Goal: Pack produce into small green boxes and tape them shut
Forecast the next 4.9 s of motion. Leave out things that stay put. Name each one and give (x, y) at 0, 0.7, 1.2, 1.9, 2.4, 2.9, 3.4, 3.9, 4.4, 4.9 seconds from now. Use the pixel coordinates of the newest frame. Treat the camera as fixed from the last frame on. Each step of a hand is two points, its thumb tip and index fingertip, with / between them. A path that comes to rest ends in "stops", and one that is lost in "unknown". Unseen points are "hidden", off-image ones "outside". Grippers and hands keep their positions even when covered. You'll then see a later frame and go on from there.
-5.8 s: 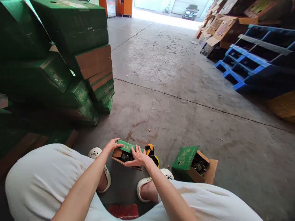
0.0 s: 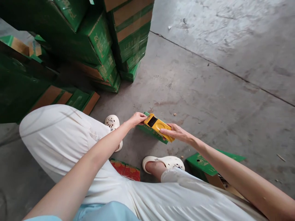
small green cardboard box: (151, 129) (151, 129) (151, 129) (151, 129) (160, 132) (160, 132) (160, 133) (157, 138) (156, 140) (162, 141)
yellow tape dispenser: (159, 128) (164, 131) (161, 130) (162, 130) (164, 133) (187, 146) (187, 150) (186, 157) (184, 160) (192, 164)
left hand: (151, 118)/(148, 119) (137, 110)/(136, 112) (136, 113)/(135, 116) (140, 117)/(143, 108) (145, 134)/(154, 115) (143, 134)/(154, 116) (153, 139)/(166, 126) (150, 141)/(166, 130) (149, 144)/(165, 134) (153, 145)/(168, 134)
right hand: (160, 130)/(160, 133) (164, 135)/(168, 139) (160, 132)/(165, 136) (160, 132)/(165, 136) (162, 135)/(168, 139) (183, 149)/(195, 153) (181, 151)/(192, 154) (179, 159)/(191, 163) (178, 162)/(191, 167) (191, 168)/(197, 171)

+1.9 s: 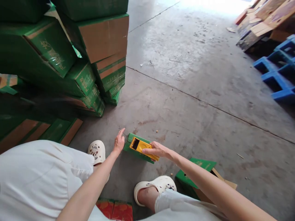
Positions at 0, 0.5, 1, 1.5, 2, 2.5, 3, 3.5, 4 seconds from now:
small green cardboard box: (138, 148) (143, 150) (143, 150) (143, 152) (141, 157) (141, 160) (146, 160) (149, 160) (149, 160)
yellow tape dispenser: (144, 149) (146, 151) (167, 160) (167, 164) (168, 172) (167, 175) (174, 178) (175, 180) (193, 192)
left hand: (123, 138)/(125, 128) (131, 155)/(136, 134) (128, 155)/(137, 135) (138, 159)/(148, 143) (136, 162)/(148, 148) (135, 166)/(148, 151) (139, 166)/(151, 151) stops
right hand: (142, 151)/(147, 154) (144, 154)/(150, 157) (164, 164)/(174, 165) (163, 167)/(172, 168) (162, 176)/(173, 177) (162, 179)/(173, 182) (173, 183)/(179, 184) (174, 185)/(181, 185) (196, 199)/(200, 199)

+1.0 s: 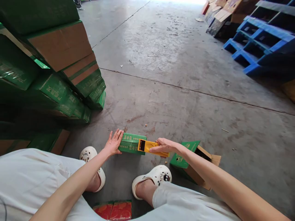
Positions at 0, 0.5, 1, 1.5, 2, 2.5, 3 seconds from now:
small green cardboard box: (131, 144) (131, 146) (129, 152) (129, 154) (134, 152) (137, 152) (138, 152)
yellow tape dispenser: (153, 148) (153, 151) (154, 158) (154, 161) (160, 162) (161, 164) (178, 170)
left hand: (120, 153)/(124, 132) (130, 154)/(136, 137) (128, 158)/(137, 141) (127, 162)/(138, 145) (131, 161)/(141, 144) stops
right hand: (150, 151)/(160, 151) (149, 154)/(159, 154) (148, 163)/(160, 162) (149, 165)/(160, 166) (158, 166)/(166, 167) (161, 168)/(169, 167) (180, 175)/(186, 175)

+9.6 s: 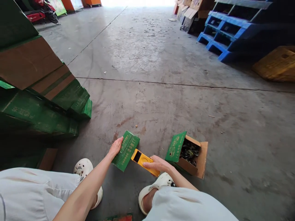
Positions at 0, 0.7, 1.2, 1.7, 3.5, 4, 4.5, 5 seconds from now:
small green cardboard box: (125, 150) (123, 144) (121, 143) (116, 141) (116, 137) stops
yellow tape dispenser: (145, 163) (136, 156) (147, 166) (138, 156) (138, 164) (142, 169) (145, 174) (141, 166)
left hand: (122, 137)/(123, 139) (124, 152)/(117, 139) (118, 149)/(113, 136) (111, 142)/(107, 133) (114, 151)/(112, 132) (116, 152)/(112, 133) stops
right hand: (143, 165)/(148, 167) (132, 159)/(139, 161) (145, 170)/(150, 173) (133, 156)/(141, 161) (138, 166)/(141, 171) unknown

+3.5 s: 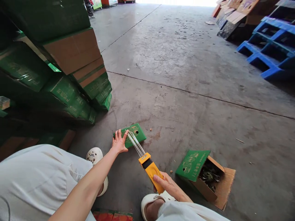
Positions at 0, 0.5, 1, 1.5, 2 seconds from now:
yellow tape dispenser: (152, 173) (154, 178) (156, 184) (152, 174) (144, 153)
left hand: (125, 150)/(128, 131) (128, 152)/(128, 132) (128, 152)/(129, 132) (128, 152)/(129, 132) (124, 136)/(124, 124)

